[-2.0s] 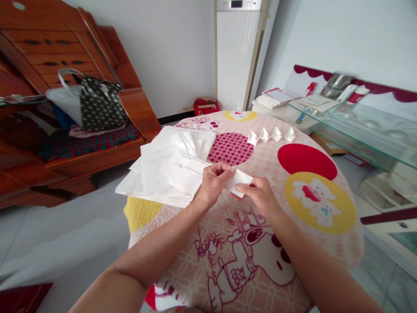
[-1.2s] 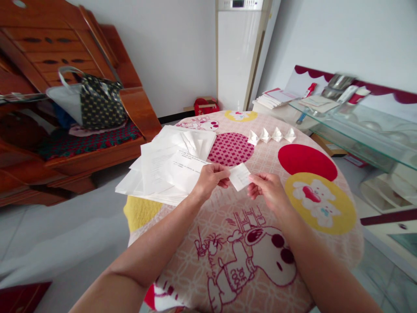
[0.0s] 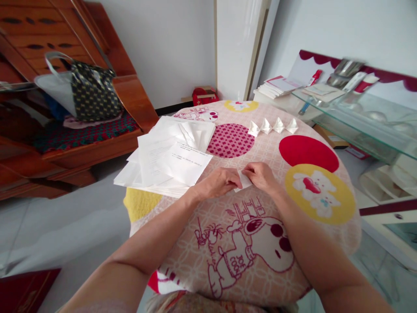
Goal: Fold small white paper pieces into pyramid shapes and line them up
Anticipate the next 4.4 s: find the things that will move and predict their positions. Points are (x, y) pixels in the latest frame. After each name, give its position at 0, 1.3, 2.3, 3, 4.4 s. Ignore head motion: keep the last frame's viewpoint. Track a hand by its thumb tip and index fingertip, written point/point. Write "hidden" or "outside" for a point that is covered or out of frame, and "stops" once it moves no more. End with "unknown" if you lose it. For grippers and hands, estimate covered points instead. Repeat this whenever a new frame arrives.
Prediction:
small white folded paper with printed text: (242, 182) (239, 181) (242, 186) (242, 187) (237, 188)
left hand: (237, 185)/(241, 191) (233, 185)/(236, 188) (236, 181)/(235, 185) stops
right hand: (244, 171)/(245, 177) (245, 184)/(244, 192) (247, 183)/(251, 189) (252, 184)/(254, 189) (236, 187)/(233, 192)

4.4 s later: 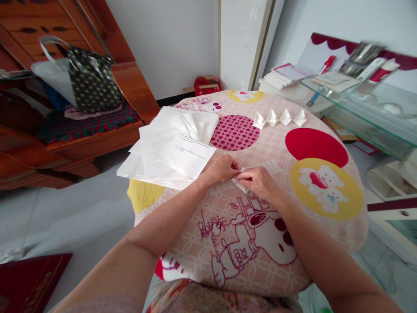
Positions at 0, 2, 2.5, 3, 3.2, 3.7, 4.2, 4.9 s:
small white folded paper with printed text: (240, 182) (245, 180) (245, 179) (254, 176) (252, 171) (254, 163) (254, 164) (252, 167)
left hand: (238, 173)/(236, 176) (238, 173)/(237, 173) (243, 172)/(239, 172) (251, 176)/(245, 177) (251, 170)/(242, 174) (253, 168)/(245, 170) (246, 161)/(241, 161) (248, 163)/(241, 167)
right hand: (240, 181)/(236, 185) (263, 182)/(274, 188) (257, 178)/(255, 179) (255, 168)/(254, 172) (257, 162)/(254, 161) (253, 164)/(249, 168) (251, 166)/(248, 169) (248, 172)/(249, 180)

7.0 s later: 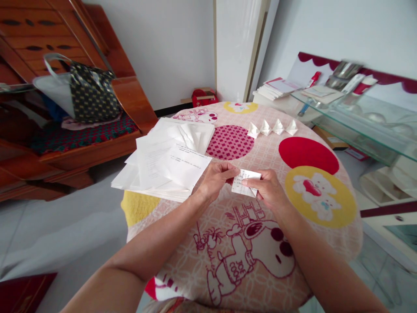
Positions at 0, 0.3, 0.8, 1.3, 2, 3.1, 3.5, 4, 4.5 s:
left hand: (242, 170)/(235, 178) (245, 172)/(238, 178) (240, 174)/(234, 177) (232, 175)/(236, 177) (234, 190)/(235, 193) (236, 182)/(233, 184) stops
right hand: (243, 182)/(246, 187) (243, 181)/(246, 185) (244, 180)/(245, 185) (250, 176)/(246, 182) (248, 190)/(253, 199) (249, 189)/(256, 195) (249, 188)/(255, 195) stops

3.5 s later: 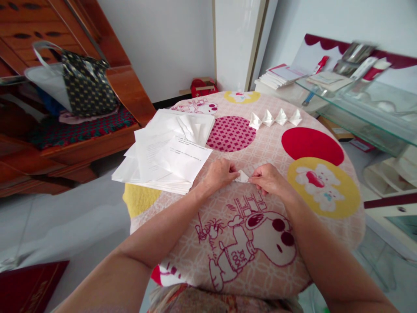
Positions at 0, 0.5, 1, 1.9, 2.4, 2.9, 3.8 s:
right hand: (250, 180)/(256, 186) (250, 180)/(256, 186) (250, 179)/(254, 185) (244, 181)/(244, 181) (239, 180)/(243, 181) (232, 178)/(242, 181) (247, 180)/(249, 181)

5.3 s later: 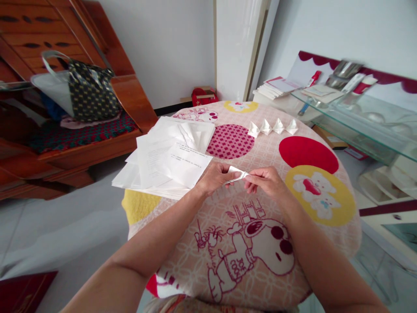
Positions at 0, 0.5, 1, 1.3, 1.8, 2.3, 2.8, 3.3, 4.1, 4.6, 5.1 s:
left hand: (244, 174)/(239, 179) (241, 168)/(236, 182) (237, 168)/(230, 178) (240, 168)/(232, 176) (241, 168)/(236, 174) (243, 169)/(239, 176) (242, 166)/(243, 176) (242, 171)/(242, 174) (241, 172)/(240, 177) (238, 169)/(237, 175) (244, 171)/(240, 178)
right hand: (244, 178)/(246, 187) (243, 177)/(246, 188) (243, 173)/(246, 183) (242, 174)/(244, 179) (244, 172)/(242, 178) (242, 175)/(242, 174) (247, 174)/(239, 172) (249, 175)/(242, 171) (243, 172)/(243, 177) (238, 178)/(239, 187) (240, 177)/(244, 186)

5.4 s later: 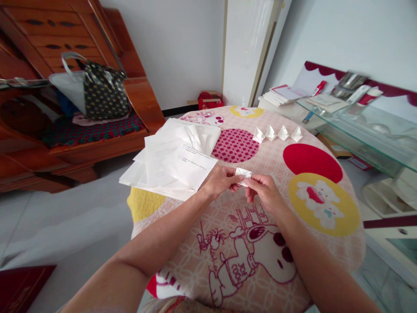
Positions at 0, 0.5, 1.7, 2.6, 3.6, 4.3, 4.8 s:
small white folded paper with printed text: (243, 176) (242, 177) (243, 174) (241, 188) stops
left hand: (250, 177)/(242, 183) (251, 179)/(244, 185) (246, 169)/(237, 179) (239, 183)/(242, 181) (239, 192)/(239, 195) (236, 187)/(235, 190) (234, 186)/(232, 190)
right hand: (243, 181)/(246, 189) (242, 185)/(245, 192) (245, 179)/(248, 188) (246, 186)/(249, 186) (246, 195)/(250, 198) (246, 188)/(252, 194) (246, 187)/(250, 191)

